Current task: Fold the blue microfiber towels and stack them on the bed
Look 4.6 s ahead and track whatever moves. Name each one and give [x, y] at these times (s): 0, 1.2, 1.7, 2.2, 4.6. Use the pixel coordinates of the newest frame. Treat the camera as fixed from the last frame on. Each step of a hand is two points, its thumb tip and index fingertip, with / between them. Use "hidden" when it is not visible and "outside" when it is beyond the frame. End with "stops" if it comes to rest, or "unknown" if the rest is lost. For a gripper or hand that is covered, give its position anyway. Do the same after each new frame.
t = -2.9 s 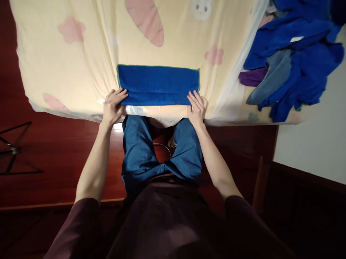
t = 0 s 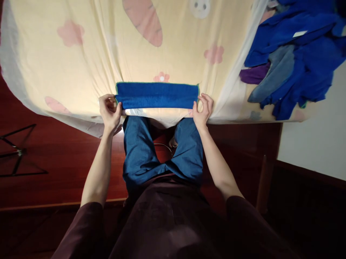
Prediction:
blue towel with green trim: [157, 96] [156, 101] [154, 100] [154, 99] [149, 95]
left hand: [122, 104]/[116, 95] [116, 109]/[122, 99] [112, 106]/[116, 101] [112, 98]/[112, 97] [125, 79]/[127, 79]
right hand: [197, 102]/[196, 95] [193, 108]/[186, 102] [192, 105]/[188, 101] [191, 98]/[190, 97] [178, 103]/[173, 95]

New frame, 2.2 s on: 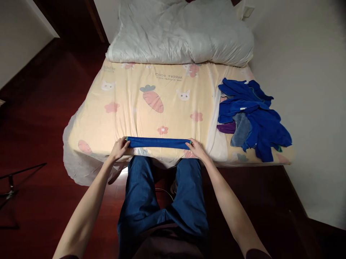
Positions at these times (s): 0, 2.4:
left hand: [130, 141]/[129, 141] [142, 130]/[143, 130]
right hand: [186, 143]/[186, 142] [177, 146]/[173, 140]

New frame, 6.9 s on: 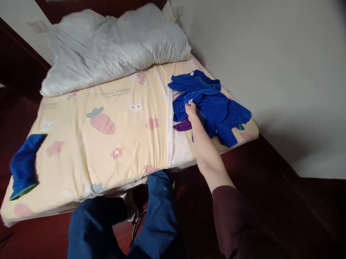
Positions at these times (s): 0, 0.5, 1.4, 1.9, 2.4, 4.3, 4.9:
blue towel with white tag: [190, 103] [151, 179] outside outside outside [13, 239] [76, 237]
right hand: [185, 103]/[187, 99] [109, 232]/[96, 231] outside [173, 242]/[159, 231] [175, 221]/[170, 219] [202, 107]/[206, 95] [221, 201]/[218, 174]

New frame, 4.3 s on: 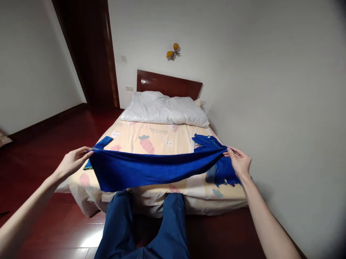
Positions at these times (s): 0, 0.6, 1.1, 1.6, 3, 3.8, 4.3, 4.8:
blue towel with white tag: [157, 168] [152, 191] [158, 203] [160, 147] [149, 169] [149, 169] [150, 169] [148, 171]
right hand: [227, 149]/[227, 148] [231, 180]/[230, 179] [217, 171]/[217, 169] [207, 156]/[208, 154] [154, 169]/[153, 163] [183, 175]/[187, 171] [164, 167]/[167, 161] [152, 163]/[154, 158]

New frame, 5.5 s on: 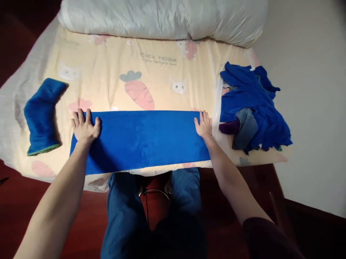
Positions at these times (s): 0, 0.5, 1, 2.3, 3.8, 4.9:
blue towel with white tag: [145, 140] [145, 141] [145, 141] [143, 141] [71, 170] hidden
left hand: [99, 117]/[87, 109] [88, 162]/[80, 148] [162, 220]/[162, 200] [156, 167]/[155, 165] unknown
right hand: [196, 118]/[201, 111] [204, 145]/[206, 135] [208, 154]/[210, 144] [178, 127]/[176, 121] unknown

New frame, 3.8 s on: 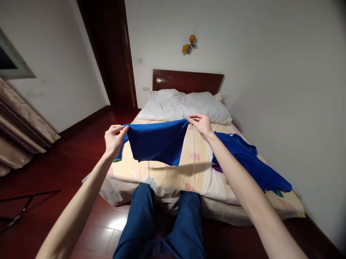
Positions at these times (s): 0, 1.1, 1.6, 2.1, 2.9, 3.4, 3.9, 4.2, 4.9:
blue towel with white tag: [157, 141] [168, 147] [175, 178] [168, 144] [166, 160] [167, 162] [166, 166] stops
left hand: [129, 127]/[127, 128] [140, 119]/[139, 120] unknown
right hand: [186, 118]/[188, 118] [210, 139]/[213, 135] [220, 165]/[218, 161] [197, 130]/[200, 130] [180, 176]/[181, 177] [181, 179]/[183, 179] [183, 185]/[184, 184] [182, 183]/[184, 185] [182, 176]/[183, 172]

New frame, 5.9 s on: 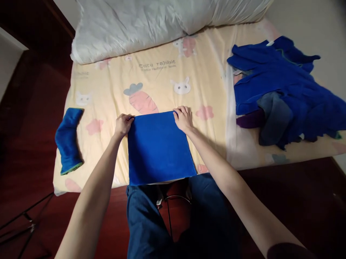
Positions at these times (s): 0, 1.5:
blue towel with white tag: [159, 147] [159, 135]
left hand: [133, 116]/[132, 116] [153, 118]/[152, 110]
right hand: [174, 111]/[173, 110] [156, 117]/[153, 110]

